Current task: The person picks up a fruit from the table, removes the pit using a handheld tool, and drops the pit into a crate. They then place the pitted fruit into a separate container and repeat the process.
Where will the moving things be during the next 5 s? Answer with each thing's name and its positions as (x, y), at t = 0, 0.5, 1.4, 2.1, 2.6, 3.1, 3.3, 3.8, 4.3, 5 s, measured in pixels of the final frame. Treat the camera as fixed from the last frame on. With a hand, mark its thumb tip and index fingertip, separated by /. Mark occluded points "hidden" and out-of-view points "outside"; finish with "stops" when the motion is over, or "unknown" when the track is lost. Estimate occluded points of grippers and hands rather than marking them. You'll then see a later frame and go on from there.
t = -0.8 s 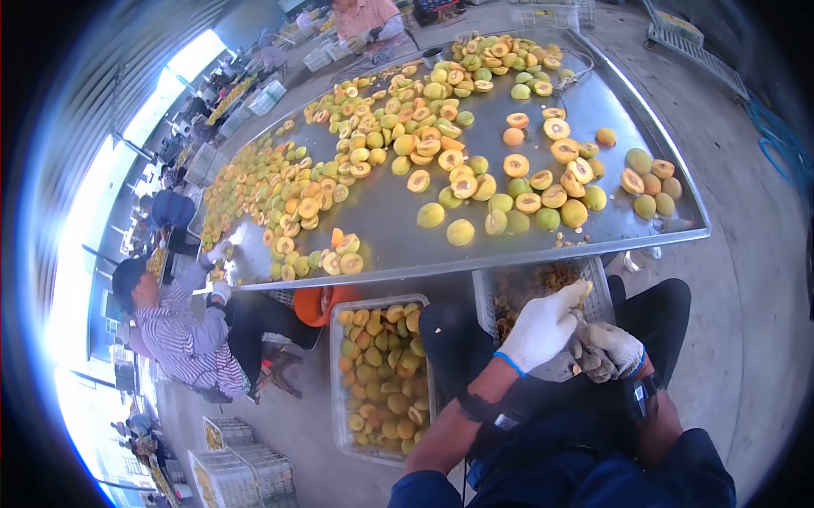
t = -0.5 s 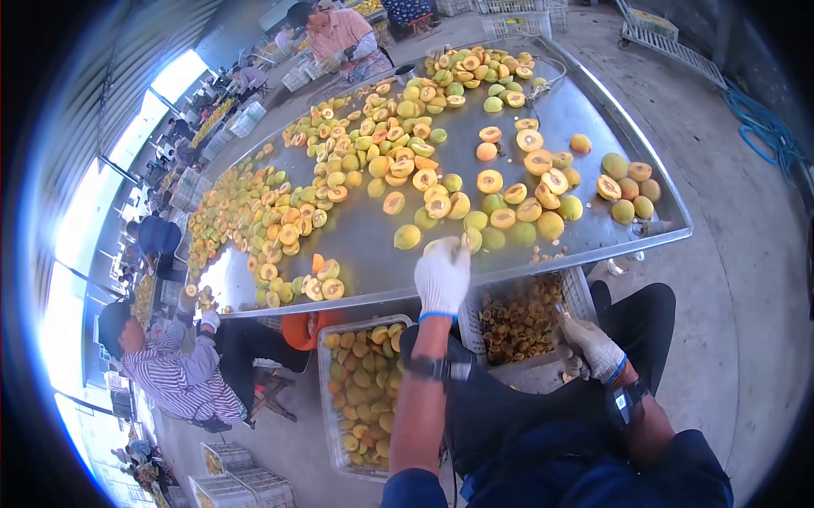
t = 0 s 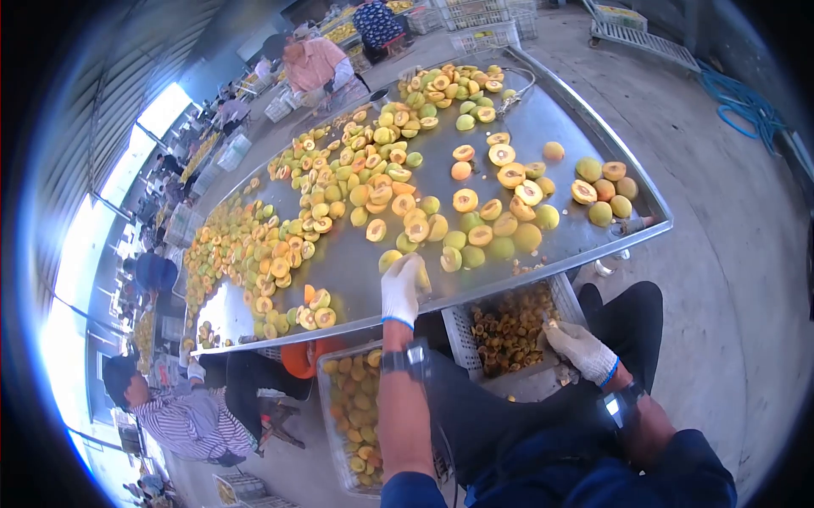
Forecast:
yellow peach half: (420, 276) (487, 314) (489, 321) (486, 335) (496, 346) (504, 346) (506, 357) (508, 355) (476, 330) hidden
small metal pitting tool: (551, 326) (509, 318) (505, 331) (501, 341) (506, 352) (510, 361) (509, 366) (509, 367) (532, 332) (527, 328)
brown peach pit: hidden (493, 312) (494, 322) (490, 335) (496, 346) hidden hidden hidden hidden hidden
left hand: (416, 259)/(420, 257) (448, 302)/(482, 284) (452, 309)/(480, 297) (451, 321)/(478, 309) (456, 326)/(490, 320) (461, 308)/(508, 325) (473, 314)/(518, 342) (477, 316)/(515, 348) (440, 316)/(471, 303) (335, 386)/(331, 380)
right hand: (548, 331)/(547, 350) (510, 332)/(512, 315) (500, 339)/(509, 327) (499, 352)/(500, 353) (500, 366)/(504, 363) (507, 367)/(509, 391) (508, 371)/(518, 400) (516, 369)/(537, 392) (549, 321)/(546, 358) (530, 333)/(533, 355)

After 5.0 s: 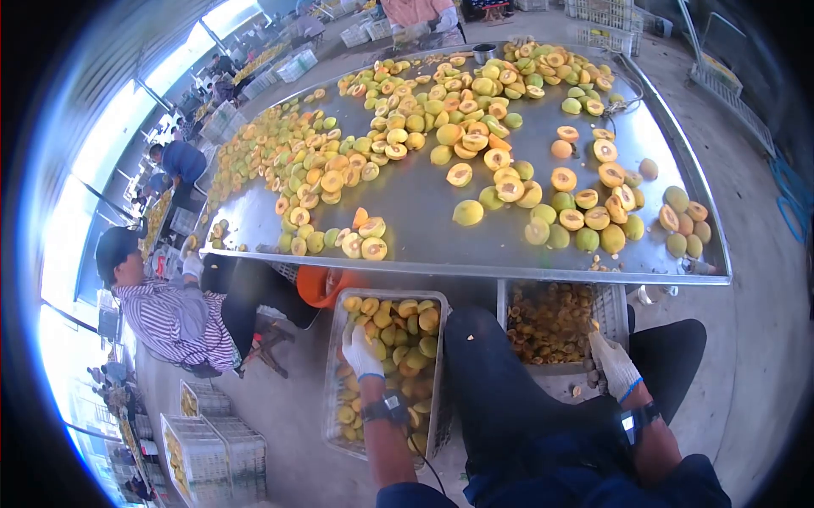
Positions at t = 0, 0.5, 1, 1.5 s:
small metal pitting tool: (594, 328) (586, 329) (579, 327) (607, 353)
left hand: (359, 327)/(355, 319) (381, 318)/(365, 304) (372, 313)/(366, 304) (599, 345)/(603, 336)
right hand: (596, 333)/(590, 356) (587, 334)/(581, 356) (577, 338)/(575, 355) (612, 351)/(598, 377)

